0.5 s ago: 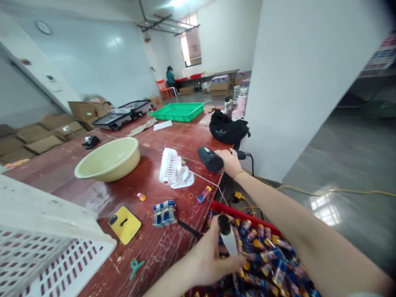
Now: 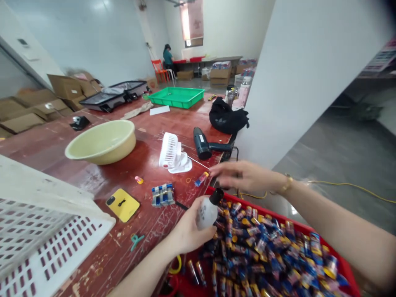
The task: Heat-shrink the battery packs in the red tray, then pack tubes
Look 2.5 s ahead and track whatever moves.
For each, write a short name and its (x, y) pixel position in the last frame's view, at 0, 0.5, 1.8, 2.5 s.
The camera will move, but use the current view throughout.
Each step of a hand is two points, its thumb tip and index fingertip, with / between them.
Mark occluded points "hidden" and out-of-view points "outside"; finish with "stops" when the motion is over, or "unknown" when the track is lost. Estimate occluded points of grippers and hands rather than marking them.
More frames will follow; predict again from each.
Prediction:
white power adapter: (208, 212) outside hidden outside
left hand: (215, 230)/(212, 200) outside/(249, 236) unknown
right hand: (219, 178)/(208, 170) outside/(285, 266) unknown

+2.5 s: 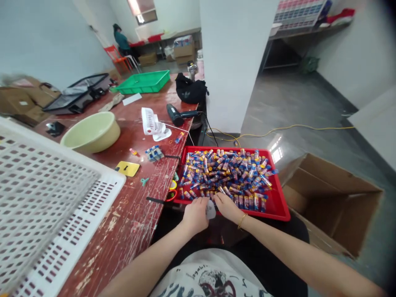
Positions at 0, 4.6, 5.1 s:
red plastic tray: (228, 181) (344, 191) (318, 182)
pile of blue and orange tubes: (226, 177) (334, 178) (309, 172)
right hand: (214, 195)/(212, 202) outside (334, 174)/(342, 175)

